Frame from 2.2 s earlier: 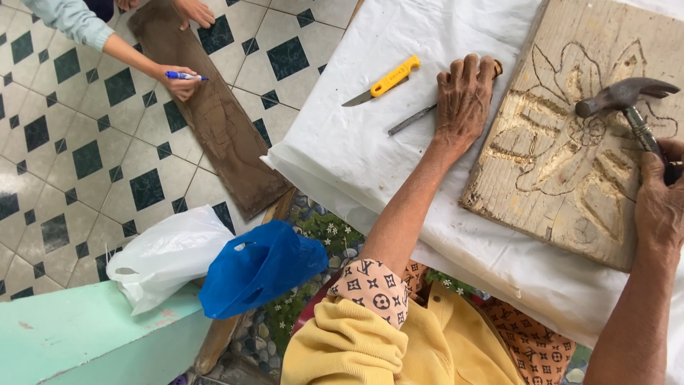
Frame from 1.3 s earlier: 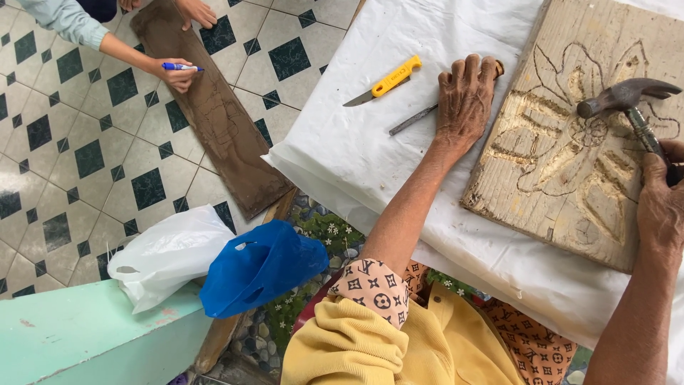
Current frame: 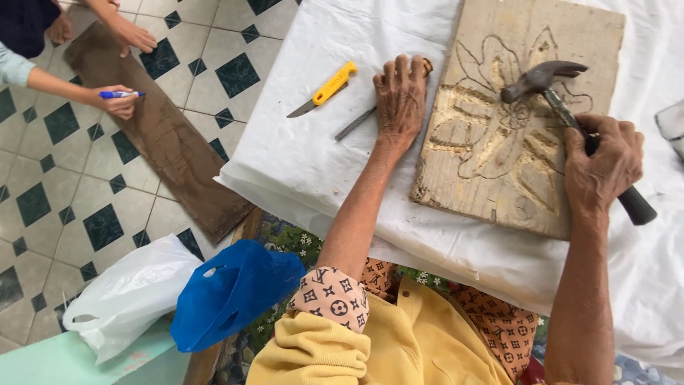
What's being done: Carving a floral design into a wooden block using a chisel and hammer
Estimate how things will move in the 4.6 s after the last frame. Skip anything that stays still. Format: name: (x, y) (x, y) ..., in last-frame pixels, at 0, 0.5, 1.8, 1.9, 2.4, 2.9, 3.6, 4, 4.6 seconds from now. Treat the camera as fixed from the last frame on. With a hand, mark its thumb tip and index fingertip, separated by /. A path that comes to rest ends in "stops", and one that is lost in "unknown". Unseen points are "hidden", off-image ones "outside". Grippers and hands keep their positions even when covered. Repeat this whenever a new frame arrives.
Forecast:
left hand: (422, 76)/(415, 58) (415, 74)/(414, 60) (417, 74)/(414, 58) (419, 74)/(413, 58) (416, 76)/(413, 58) (417, 73)/(413, 57) (421, 72)/(419, 63) (419, 79)/(416, 73) (414, 85)/(409, 74)

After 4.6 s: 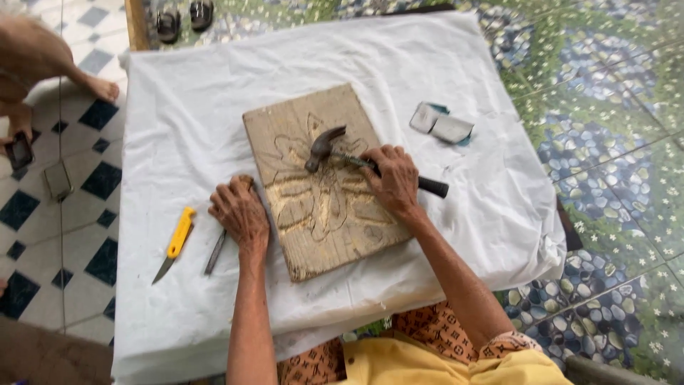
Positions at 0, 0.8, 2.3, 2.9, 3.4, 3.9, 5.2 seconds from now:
wooden-handled chisel: (227, 228) (229, 187) (247, 247) (243, 214) (249, 186) (258, 185) (204, 198)
left hand: (251, 191)/(240, 188) (211, 156)/(210, 149) (303, 223)/(275, 214) (264, 190)/(256, 184) (236, 155)/(233, 149) (254, 156)/(252, 151) (216, 165)/(215, 166)

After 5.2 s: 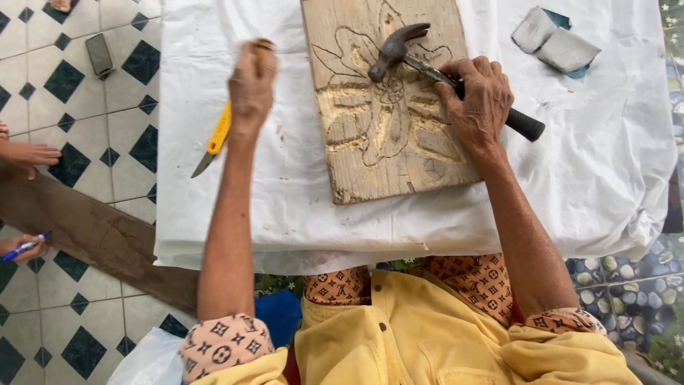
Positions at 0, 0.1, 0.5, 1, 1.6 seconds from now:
wooden-handled chisel: (253, 91) (279, 110) (282, 87) stops
left hand: (269, 52)/(267, 54) (301, 57)/(297, 55) (313, 89)/(318, 76) (265, 141)/(280, 107) (309, 206)/(292, 164)

